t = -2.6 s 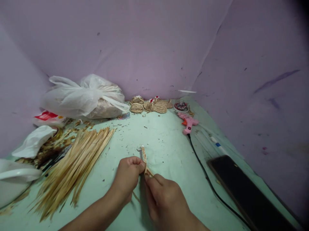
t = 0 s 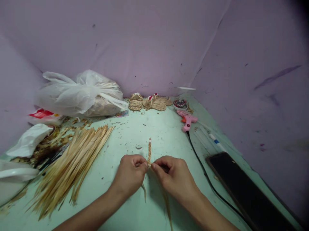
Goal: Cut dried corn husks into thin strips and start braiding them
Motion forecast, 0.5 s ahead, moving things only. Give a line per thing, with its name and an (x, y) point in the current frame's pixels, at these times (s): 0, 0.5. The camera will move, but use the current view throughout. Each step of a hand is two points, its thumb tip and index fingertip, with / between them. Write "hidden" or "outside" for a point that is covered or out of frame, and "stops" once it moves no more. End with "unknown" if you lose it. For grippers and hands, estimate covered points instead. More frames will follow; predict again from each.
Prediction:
right hand: (153, 165)/(151, 171) (144, 191)/(137, 187)

